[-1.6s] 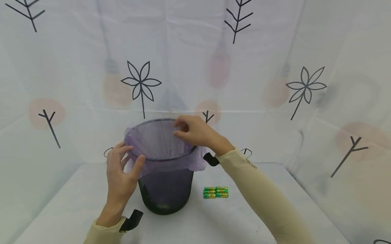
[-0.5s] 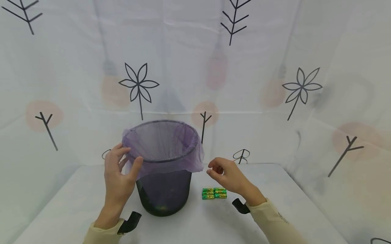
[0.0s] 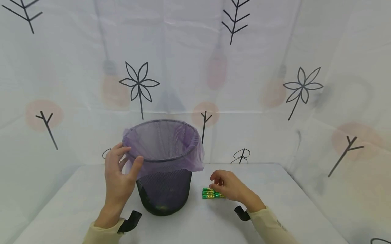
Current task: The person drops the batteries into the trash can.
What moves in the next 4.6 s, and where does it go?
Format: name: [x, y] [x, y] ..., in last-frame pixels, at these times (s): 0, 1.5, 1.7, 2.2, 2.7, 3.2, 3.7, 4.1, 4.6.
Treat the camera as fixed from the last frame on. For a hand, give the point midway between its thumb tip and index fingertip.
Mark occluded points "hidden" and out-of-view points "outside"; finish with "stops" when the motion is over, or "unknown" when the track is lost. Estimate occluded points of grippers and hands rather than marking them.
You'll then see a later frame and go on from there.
green and gold battery: [219, 196] [219, 197] [219, 197] [218, 198] [217, 188] [215, 168] [188, 138] [170, 133] [164, 137]
right hand: [216, 185] [224, 200] [223, 202] [222, 202] [222, 192] [218, 172] [192, 142] [174, 135] [167, 139]

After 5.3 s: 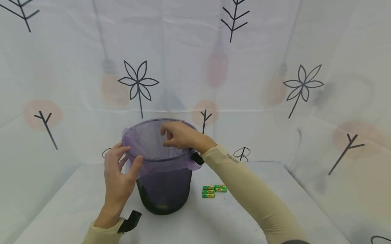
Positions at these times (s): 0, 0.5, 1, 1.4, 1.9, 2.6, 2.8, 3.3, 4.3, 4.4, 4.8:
green and gold battery: [208, 196] [208, 196] [208, 196] [208, 196] [208, 196] [208, 196] [206, 197] [207, 197] [204, 202] stops
right hand: [167, 140] [175, 133] [204, 141] [213, 161] [213, 178] [211, 192] [211, 195] [211, 199] [208, 206] stops

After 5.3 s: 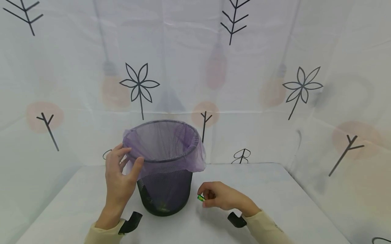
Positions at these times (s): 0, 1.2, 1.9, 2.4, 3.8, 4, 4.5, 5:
green and gold battery: [201, 199] [180, 141] [162, 138] [162, 140] hidden hidden hidden hidden
right hand: [206, 203] [185, 144] [166, 141] [165, 142] [202, 143] [211, 152] [217, 171] [215, 186]

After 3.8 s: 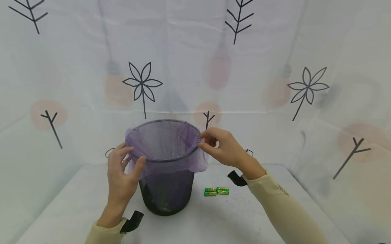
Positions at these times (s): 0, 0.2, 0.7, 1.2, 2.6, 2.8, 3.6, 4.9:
green and gold battery: [211, 194] [211, 194] [211, 194] [211, 194] [209, 195] [209, 195] [206, 198] [207, 184]
right hand: [205, 144] [213, 153] [219, 172] [217, 187] [215, 196] [215, 196] [211, 200] [211, 187]

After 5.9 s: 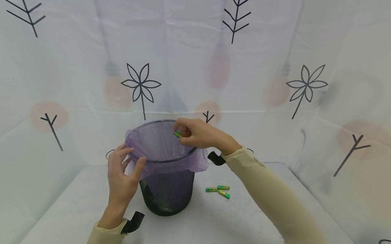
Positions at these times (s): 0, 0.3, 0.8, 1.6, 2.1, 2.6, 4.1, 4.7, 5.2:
green and gold battery: [178, 134] [169, 135] [166, 140] hidden hidden hidden hidden hidden hidden
right hand: [183, 136] [174, 137] [170, 142] [171, 136] [197, 137] [216, 156] [227, 190] [227, 194] [228, 195]

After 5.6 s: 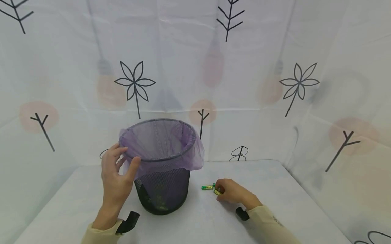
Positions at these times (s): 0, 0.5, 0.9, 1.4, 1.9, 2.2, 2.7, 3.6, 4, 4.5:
green and gold battery: [218, 192] [216, 194] [214, 192] [208, 184] [196, 152] [179, 137] [160, 135] hidden hidden hidden
right hand: [221, 196] [220, 197] [219, 195] [214, 187] [201, 155] [184, 139] [166, 138] [163, 140] [165, 136] [194, 138]

